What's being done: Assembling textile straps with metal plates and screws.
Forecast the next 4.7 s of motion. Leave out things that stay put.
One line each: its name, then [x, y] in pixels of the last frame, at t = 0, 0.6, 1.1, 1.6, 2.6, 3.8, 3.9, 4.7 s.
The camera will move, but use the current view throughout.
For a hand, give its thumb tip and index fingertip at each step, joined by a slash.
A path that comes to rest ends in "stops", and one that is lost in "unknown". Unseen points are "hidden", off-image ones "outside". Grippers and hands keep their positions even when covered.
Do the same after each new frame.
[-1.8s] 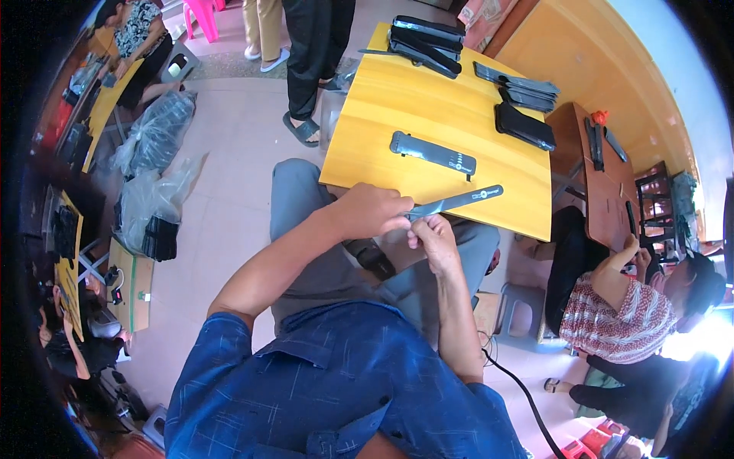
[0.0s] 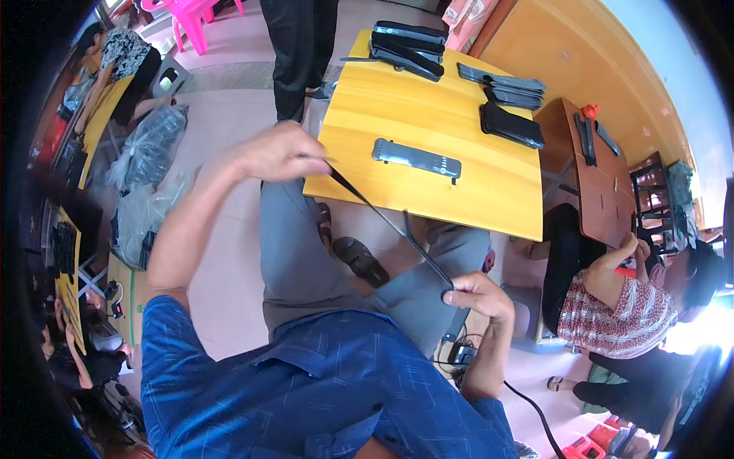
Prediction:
stack of gray straps with white logo: [422, 252] [475, 230] [444, 206] [418, 198] [394, 202] stops
gray strap with white logo: [358, 194] [419, 86] [418, 125] stops
small yellow-handled screwdriver: hidden [367, 94] [372, 152] [377, 209] hidden hidden hidden hidden
left hand: [323, 171]/[309, 168] [367, 98]/[355, 95] [372, 118]/[366, 112] [385, 223]/[388, 206] [345, 208]/[351, 191] [359, 213]/[365, 198] stops
right hand: [442, 297]/[451, 306] [445, 245]/[437, 252] [414, 208]/[398, 220] [394, 206]/[379, 221] [379, 195]/[381, 191] [382, 195]/[384, 191] stops

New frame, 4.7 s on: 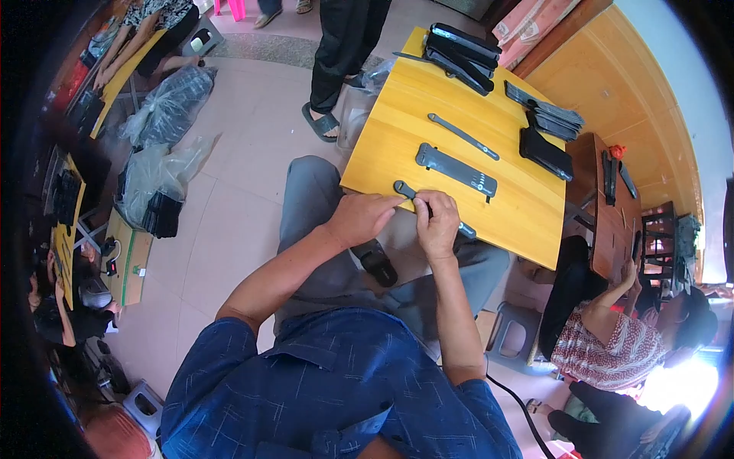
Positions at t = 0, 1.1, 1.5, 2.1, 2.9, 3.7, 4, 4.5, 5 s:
stack of gray straps with white logo: [429, 209] [428, 207] [426, 205] [426, 205] [427, 203] [460, 220] [462, 235] [458, 237] [477, 226]
left hand: [391, 214]/[400, 200] [391, 208]/[397, 186] [388, 207]/[392, 183] [386, 199]/[397, 183] [383, 191]/[398, 184] [395, 211]/[410, 207] [394, 218]/[409, 218] [394, 225]/[407, 226] [405, 246]/[397, 229]
right hand: [418, 200]/[422, 199] [416, 202]/[419, 202] [416, 202]/[418, 202] [416, 202]/[420, 203] [415, 200]/[419, 200] [413, 215]/[408, 216] [410, 220]/[406, 225] [411, 230]/[411, 231] [429, 230]/[422, 234]

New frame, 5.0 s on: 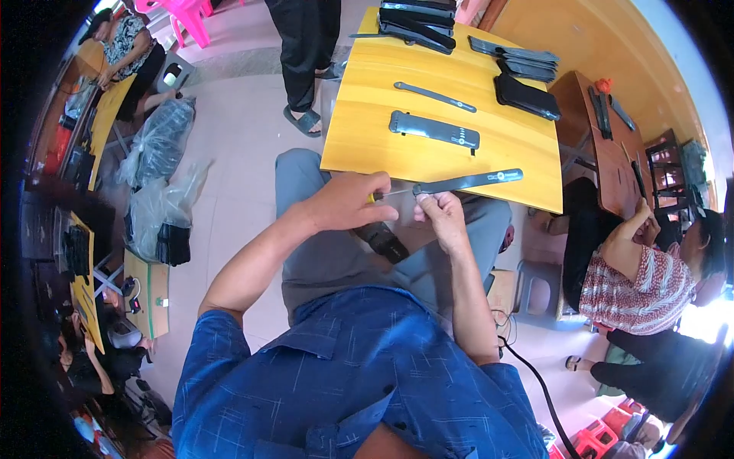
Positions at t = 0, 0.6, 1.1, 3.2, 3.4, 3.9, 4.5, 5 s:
stack of gray straps with white logo: [467, 181] [455, 189] [433, 181] [497, 205] [496, 205] [455, 193] [415, 179] [451, 194]
small yellow-handled screwdriver: [382, 195] [417, 232] [408, 219] [404, 65] [404, 65] [395, 196] [367, 158] [402, 229]
left hand: [393, 213]/[383, 198] [411, 243]/[399, 226] [421, 231]/[413, 237] [395, 66]/[394, 64] [399, 70]/[396, 67] [411, 204]/[409, 198] [374, 172]/[371, 179] [410, 231]/[409, 237]
right hand: [419, 195]/[414, 201] [413, 239]/[408, 242] [425, 224]/[406, 235] [472, 237]/[464, 233] [472, 232]/[464, 229] [420, 203]/[415, 200] [423, 189]/[431, 168] [458, 177]/[445, 172]

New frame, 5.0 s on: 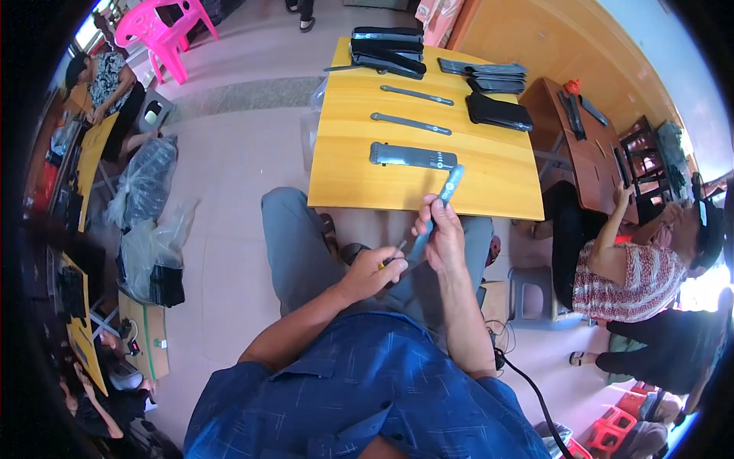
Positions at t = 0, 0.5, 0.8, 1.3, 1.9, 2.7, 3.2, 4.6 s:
stack of gray straps with white logo: [434, 218] [388, 236] [407, 233] [412, 201] [408, 203] stops
small yellow-handled screwdriver: [391, 257] [368, 208] [365, 206] [353, 189] hidden hidden hidden hidden
left hand: [399, 258]/[398, 263] [380, 217]/[384, 216] [382, 213]/[383, 218] [356, 199]/[355, 196] [362, 225]/[367, 206] [369, 221]/[376, 208] [367, 223]/[375, 207] [373, 226]/[375, 207]
right hand: [439, 201]/[426, 198] [401, 251]/[401, 261] [403, 236]/[405, 227] [393, 202]/[392, 195] stops

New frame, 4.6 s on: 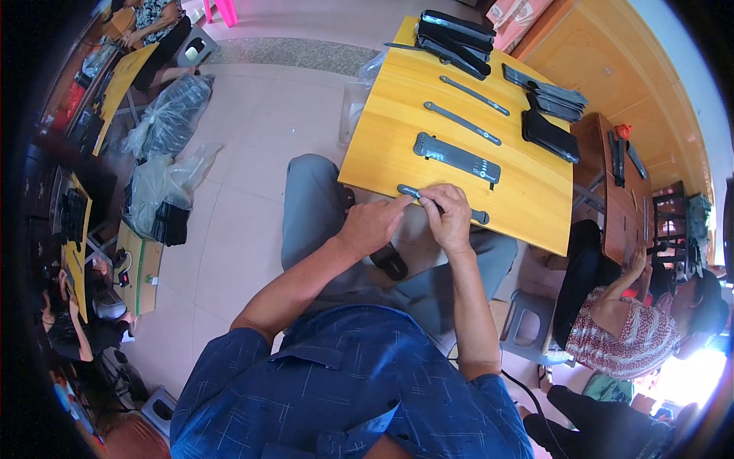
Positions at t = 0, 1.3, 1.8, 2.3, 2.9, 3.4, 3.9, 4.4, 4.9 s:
left hand: [401, 217]/[408, 198] [400, 213]/[398, 183] [397, 212]/[396, 183] [397, 210]/[395, 178] [391, 209]/[388, 188] [400, 204]/[401, 197] [401, 203]/[400, 196] [398, 202]/[402, 190] [401, 200]/[405, 190]

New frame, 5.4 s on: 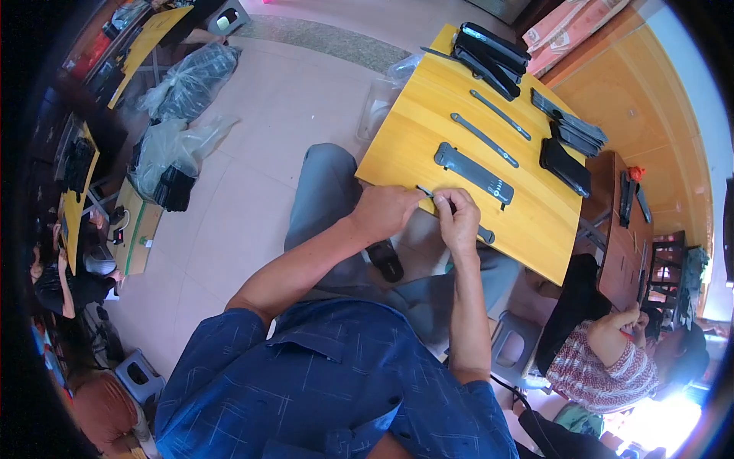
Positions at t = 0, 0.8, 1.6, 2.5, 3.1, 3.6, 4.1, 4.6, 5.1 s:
left hand: [414, 205]/[421, 194] [414, 206]/[422, 195] [412, 206]/[419, 196] [407, 207]/[416, 188] [405, 201]/[415, 190] [406, 193]/[415, 186] [411, 195]/[416, 189] [406, 192]/[415, 187] [404, 191]/[414, 185]

